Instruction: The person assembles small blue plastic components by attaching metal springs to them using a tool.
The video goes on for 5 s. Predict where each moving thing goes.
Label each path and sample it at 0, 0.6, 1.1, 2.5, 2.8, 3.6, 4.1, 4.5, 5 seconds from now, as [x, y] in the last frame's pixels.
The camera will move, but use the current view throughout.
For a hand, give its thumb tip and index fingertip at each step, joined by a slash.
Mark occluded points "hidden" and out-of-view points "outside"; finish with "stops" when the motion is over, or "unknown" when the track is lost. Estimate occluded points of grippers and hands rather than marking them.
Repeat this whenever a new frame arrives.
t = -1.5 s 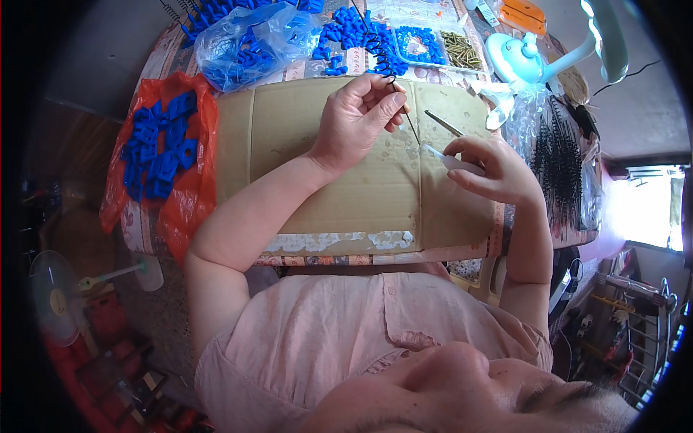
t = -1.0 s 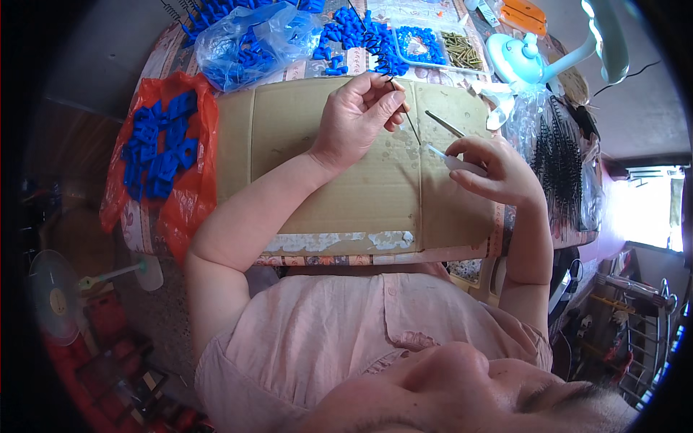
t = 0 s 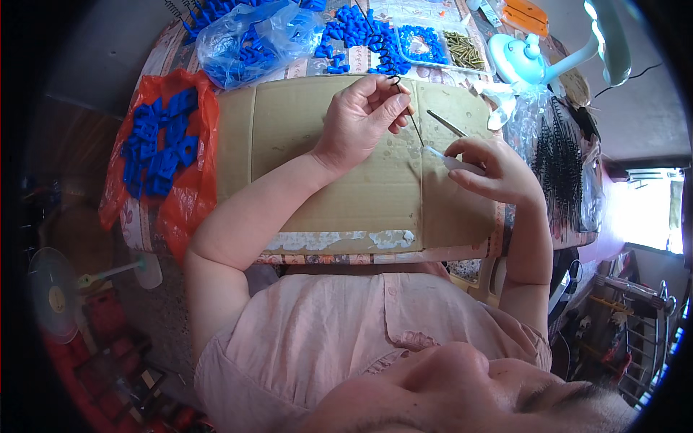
black coiled spring rod: [383, 58] [355, 53] [357, 48] [361, 49] hidden hidden [360, 49] stops
small white glue bottle: [462, 167] [471, 164] [470, 167] [467, 166] [464, 166] [463, 165] [466, 165] [476, 152] [471, 151]
left hand: [404, 100]/[407, 96] [376, 73]/[381, 73] [378, 72]/[379, 75] [386, 78]/[387, 76] unknown
right hand: [458, 174]/[454, 161] [462, 166]/[457, 149] [458, 164]/[451, 146] [458, 163]/[449, 148] [456, 163]/[447, 148] [456, 165]/[448, 148] [458, 163]/[449, 149] [464, 157]/[455, 138] [461, 159]/[453, 142]

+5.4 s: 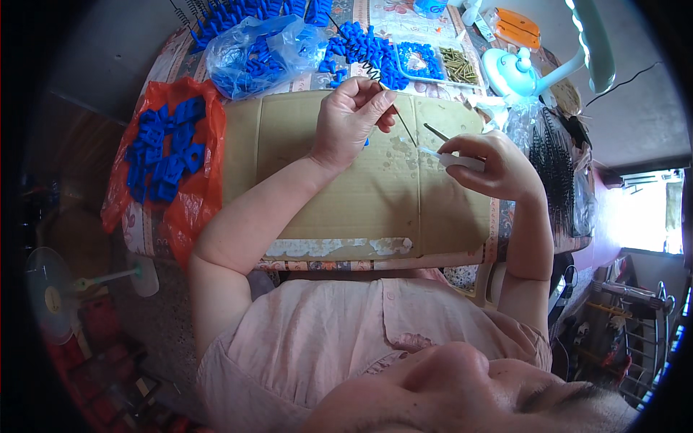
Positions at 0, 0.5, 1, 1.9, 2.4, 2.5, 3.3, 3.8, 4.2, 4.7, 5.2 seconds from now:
black coiled spring rod: [368, 67] [366, 67] [364, 68] [382, 74] [414, 116] [419, 119] [474, 99] [482, 95] [470, 89] [479, 86] [478, 90]
small white glue bottle: [462, 162] [465, 160] [470, 122] stops
right hand: [455, 170]/[450, 157] [458, 166]/[452, 154] [473, 119]/[474, 107] [473, 136]/[478, 131] [428, 155]/[431, 145] [425, 157]/[429, 148] [442, 139]/[442, 133] [445, 134]/[445, 129] [441, 132]/[439, 128] [447, 129]/[445, 126] [447, 131]/[447, 128]

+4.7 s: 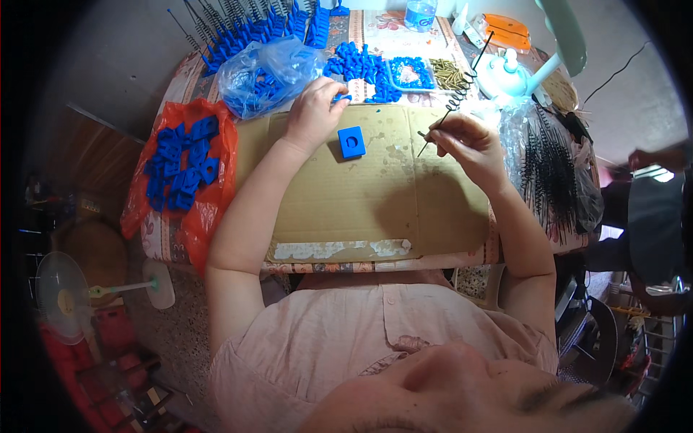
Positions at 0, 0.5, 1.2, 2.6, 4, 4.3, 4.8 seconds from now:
black coiled spring rod: [461, 90] [461, 94] [460, 92] [486, 110] hidden hidden [476, 142]
left hand: [347, 100]/[344, 95] [414, 77]/[411, 75] [421, 70]/[422, 65] [393, 168]/[401, 164] [398, 175]/[405, 168] unknown
right hand: [435, 134]/[433, 131] [436, 136]/[436, 132] [434, 136]/[434, 131] [438, 147]/[438, 142] unknown

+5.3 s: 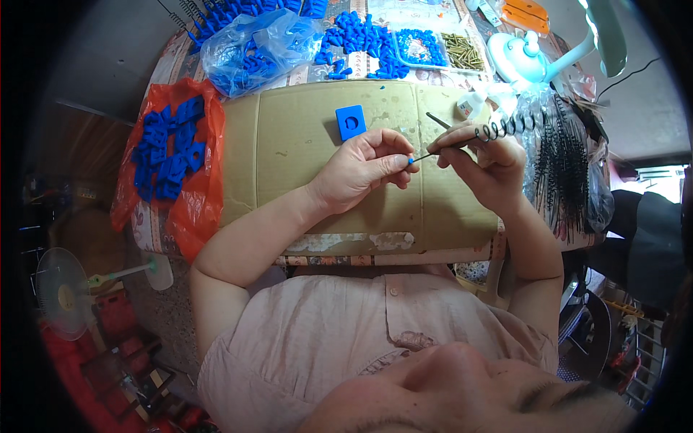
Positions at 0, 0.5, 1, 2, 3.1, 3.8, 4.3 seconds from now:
black coiled spring rod: [509, 127] [514, 128] [507, 122] [495, 111] [465, 102] [457, 98] [444, 91]
tiny blue end cap: [410, 161] [411, 162] [411, 162] [427, 135] stops
left hand: [403, 160]/[408, 150] [403, 161]/[410, 150] [404, 160]/[410, 150] [400, 156]/[408, 146] [410, 192]/[422, 186] [366, 105]/[368, 96] [347, 66]/[346, 64]

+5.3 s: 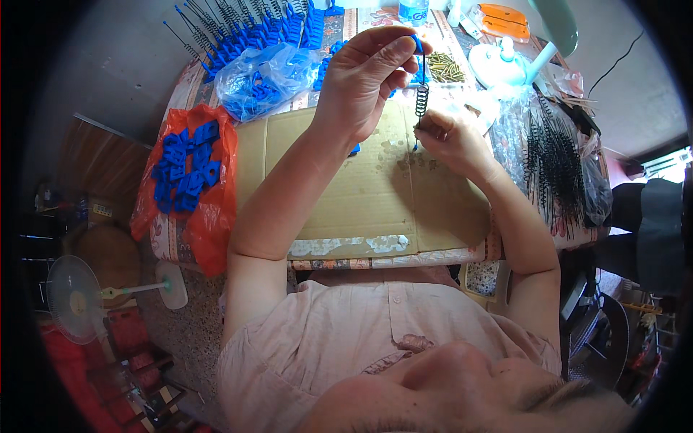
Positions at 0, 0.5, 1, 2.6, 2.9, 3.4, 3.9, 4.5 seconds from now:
black coiled spring rod: [421, 101] [422, 100] [422, 100] [427, 102] [431, 103] [448, 112] [448, 116] [457, 122]
small blue plastic figure piece: [417, 45] [418, 44] [417, 41] [432, 79] [439, 81] [465, 98] [466, 102] [481, 109]
blue rectangular base block: [355, 149] [355, 149] [355, 149] [355, 149] [355, 149] [345, 139] stops
left hand: [401, 44]/[410, 31] [403, 44]/[412, 31] [412, 49]/[411, 32] [364, 77]/[369, 66] [333, 110]/[337, 99] [349, 136]/[344, 116] [349, 158]/[347, 124] [350, 154]/[345, 123]
right hand: [419, 134]/[424, 131] [420, 133]/[423, 131] [419, 133]/[423, 130] [421, 135]/[424, 132] [422, 134]/[426, 132] [428, 139]/[430, 133] [427, 140]/[429, 134] [432, 143]/[433, 138]

